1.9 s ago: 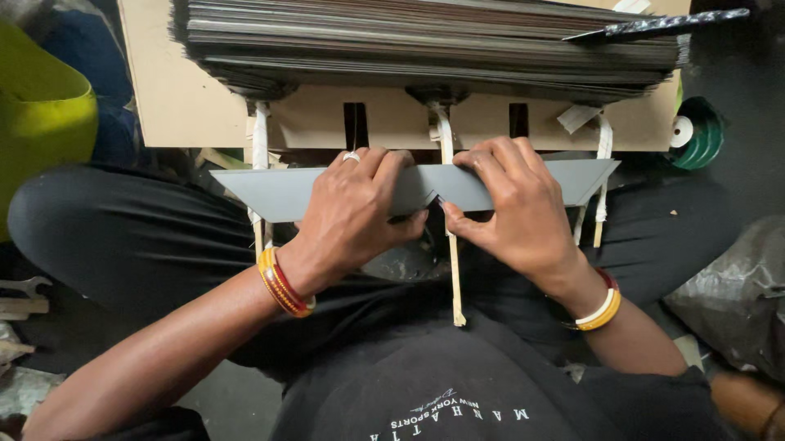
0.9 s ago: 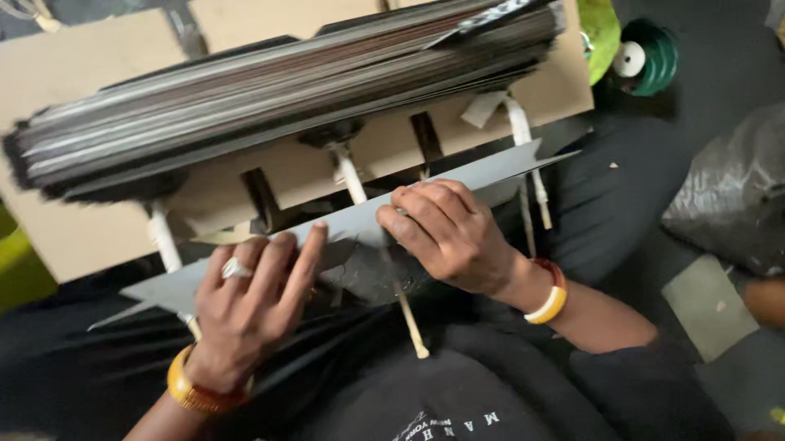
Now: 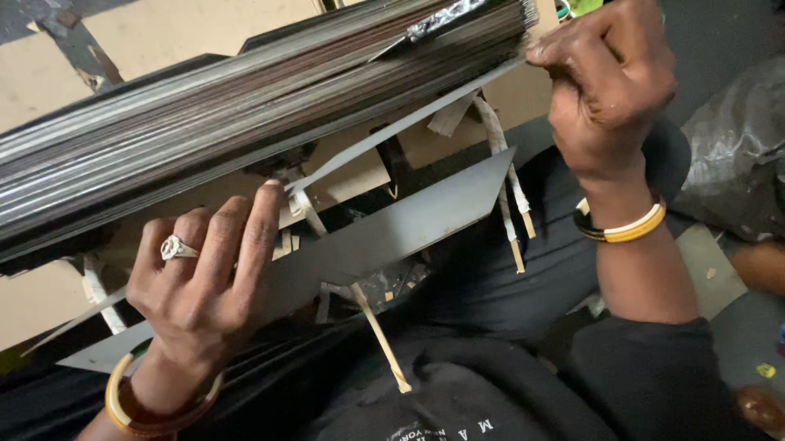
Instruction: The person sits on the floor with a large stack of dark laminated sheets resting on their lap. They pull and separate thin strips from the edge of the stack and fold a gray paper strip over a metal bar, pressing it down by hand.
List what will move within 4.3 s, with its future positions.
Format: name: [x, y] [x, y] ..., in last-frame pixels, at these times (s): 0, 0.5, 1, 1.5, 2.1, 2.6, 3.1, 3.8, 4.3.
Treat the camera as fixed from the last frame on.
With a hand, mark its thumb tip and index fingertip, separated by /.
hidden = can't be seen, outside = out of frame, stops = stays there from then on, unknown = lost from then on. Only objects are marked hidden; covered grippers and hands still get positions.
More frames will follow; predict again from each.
gray notched metal strip: [294, 187] [282, 187] [284, 189] [275, 191] [273, 225] [261, 197] [286, 183] [282, 163] [291, 150]
left hand: [267, 199]/[270, 175] [225, 204]/[247, 180] [227, 204]/[241, 184] [231, 218]/[228, 197] [232, 250]/[231, 221] [217, 210]/[226, 193] [265, 202]/[267, 180] [257, 179]/[254, 157] [229, 185]/[224, 167]
right hand: [561, 54]/[545, 63] [526, 95]/[529, 82] [469, 134]/[489, 103] [450, 154]/[461, 105] [453, 155]/[476, 98] [503, 81]/[527, 57] [545, 54]/[527, 54] [564, 60]/[537, 50] [552, 66]/[533, 68]

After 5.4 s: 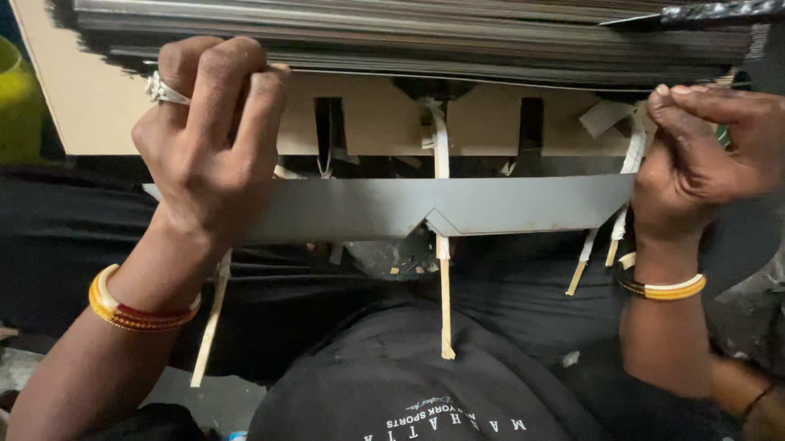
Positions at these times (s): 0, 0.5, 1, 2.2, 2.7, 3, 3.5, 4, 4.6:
gray notched metal strip: [427, 198] [427, 198] [415, 198] [417, 187] [402, 90] [398, 73] [403, 75] [408, 75] [416, 73]
left hand: [253, 80]/[265, 79] [226, 82]/[239, 71] [400, 251]/[397, 144] [309, 205]/[319, 173] [101, 62]/[93, 43] [79, 40]/[60, 37] [87, 57]/[81, 69] [231, 72]/[240, 55] [261, 71]/[274, 52]
right hand: [652, 118]/[640, 112] [642, 125]/[625, 122] [478, 213]/[494, 159] [495, 205]/[494, 187] [477, 117]/[473, 92] [458, 97]/[457, 79] [506, 95]/[496, 72] [513, 91]/[508, 81] [540, 83]/[527, 63]

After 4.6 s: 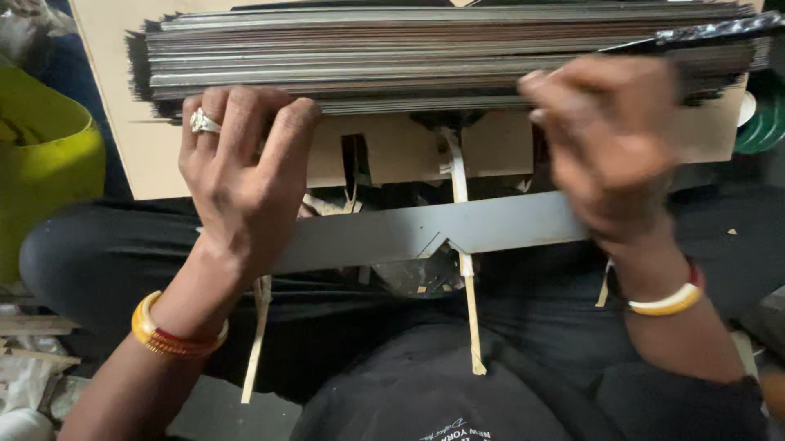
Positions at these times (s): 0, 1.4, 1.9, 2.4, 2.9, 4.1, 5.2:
knife with tape-wrapped handle: [702, 34] [666, 158] [638, 158] [600, 29] hidden hidden hidden
gray notched metal strip: [435, 107] [452, 107] [454, 114] [447, 107] [437, 104] hidden hidden
left hand: [302, 119]/[313, 103] [426, 121]/[416, 114] [411, 127]/[418, 113] [324, 100]/[347, 99] [236, 132]/[246, 112] [248, 123]/[275, 107] [421, 253]/[411, 184]
right hand: [552, 106]/[538, 90] [621, 179]/[622, 152] [592, 209]/[588, 191] [687, 49]/[716, 22] [622, 131]/[621, 121] [655, 131]/[632, 128] [461, 253]/[480, 196]

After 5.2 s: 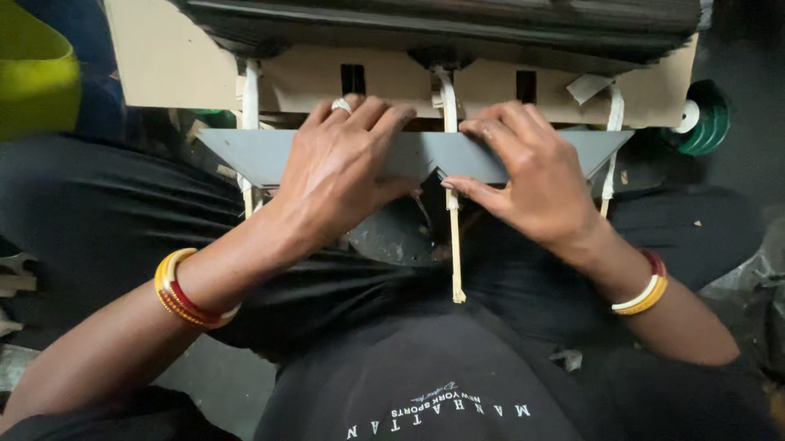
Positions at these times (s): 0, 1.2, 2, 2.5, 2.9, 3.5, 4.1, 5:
knife with tape-wrapped handle: hidden outside outside outside outside outside outside [631, 64]
gray notched metal strip: [427, 153] [462, 149] [478, 73] [459, 65] [454, 53] [453, 60] [467, 22] [469, 18]
left hand: [411, 184]/[407, 110] [391, 156]/[434, 125] [459, 72]/[482, 45] [441, 34]/[456, 33] [417, 33]/[428, 21] [425, 22]/[420, 32] [432, 12]/[439, 0] [431, 20]/[438, 1]
right hand: [449, 185]/[470, 130] [592, 146]/[565, 120] [719, 70]/[700, 64] [710, 91]/[697, 75] [684, 91]/[670, 75] [695, 86]/[677, 77] [703, 66]/[692, 42] [599, 108]/[597, 77]

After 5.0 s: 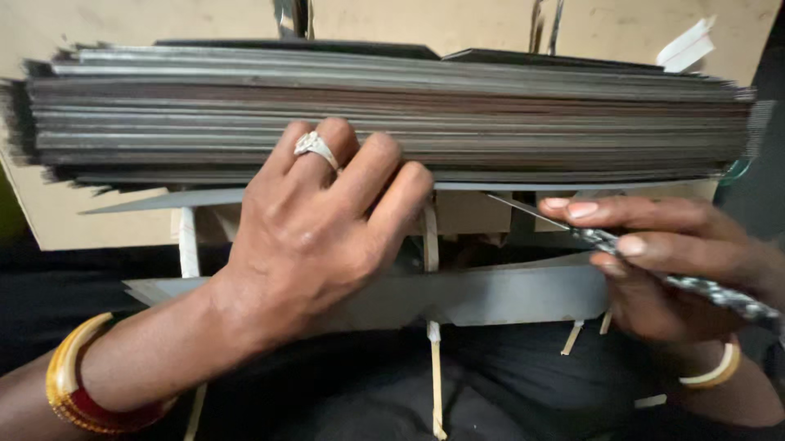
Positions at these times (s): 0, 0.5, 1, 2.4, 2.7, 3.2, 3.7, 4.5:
knife with tape-wrapped handle: [638, 260] [576, 310] [762, 188] [635, 210] stops
gray notched metal strip: [439, 186] [443, 190] [431, 195] [421, 173] [424, 178] hidden hidden hidden
left hand: [392, 187]/[399, 174] [397, 193]/[406, 174] [390, 182]/[399, 167] [212, 192]/[228, 188] [228, 188]/[239, 193] [396, 332]/[388, 271] [401, 341]/[390, 275] [362, 317]/[379, 310]
right hand: [598, 254]/[598, 234] [559, 312]/[532, 282] outside [631, 195]/[615, 200] [635, 207]/[614, 196] [444, 329]/[461, 274] [444, 326]/[472, 285] [508, 286]/[504, 272]

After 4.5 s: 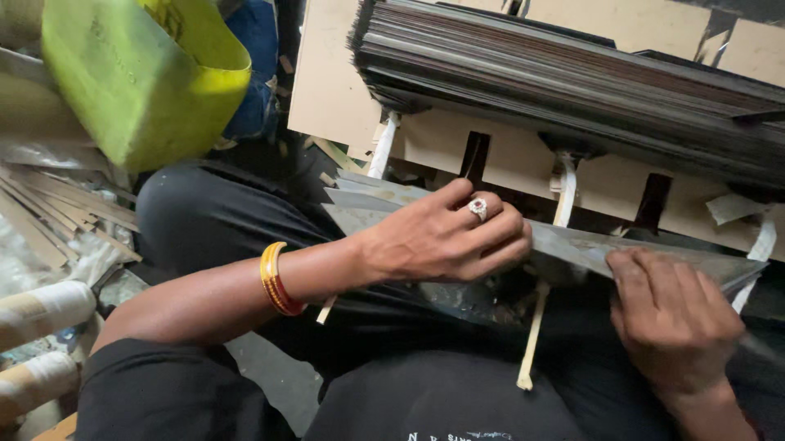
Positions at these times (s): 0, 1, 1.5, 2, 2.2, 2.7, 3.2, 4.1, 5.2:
gray notched metal strip: [554, 241] [543, 122] [571, 133] [576, 134] [576, 133] [571, 136] [567, 135] hidden hidden
bunch of mottled gray metal strips: [540, 261] [540, 261] [540, 261] [540, 261] [540, 261] [540, 261] [540, 261] [529, 239] [532, 239]
left hand: [503, 240]/[524, 233] [331, 54]/[331, 57] [382, 75]/[384, 81] [492, 101]/[496, 104] [470, 101]/[474, 105] [407, 93]/[416, 100] [436, 94]/[435, 106] [486, 269]/[504, 207] [496, 277]/[515, 205]
right hand: [628, 268]/[626, 256] [603, 146]/[597, 126] [668, 180]/[676, 171] [663, 163]/[670, 171] [673, 163]/[673, 168] [700, 189]/[694, 186] [712, 191]/[697, 193] [537, 277]/[574, 226] [546, 275]/[573, 225]

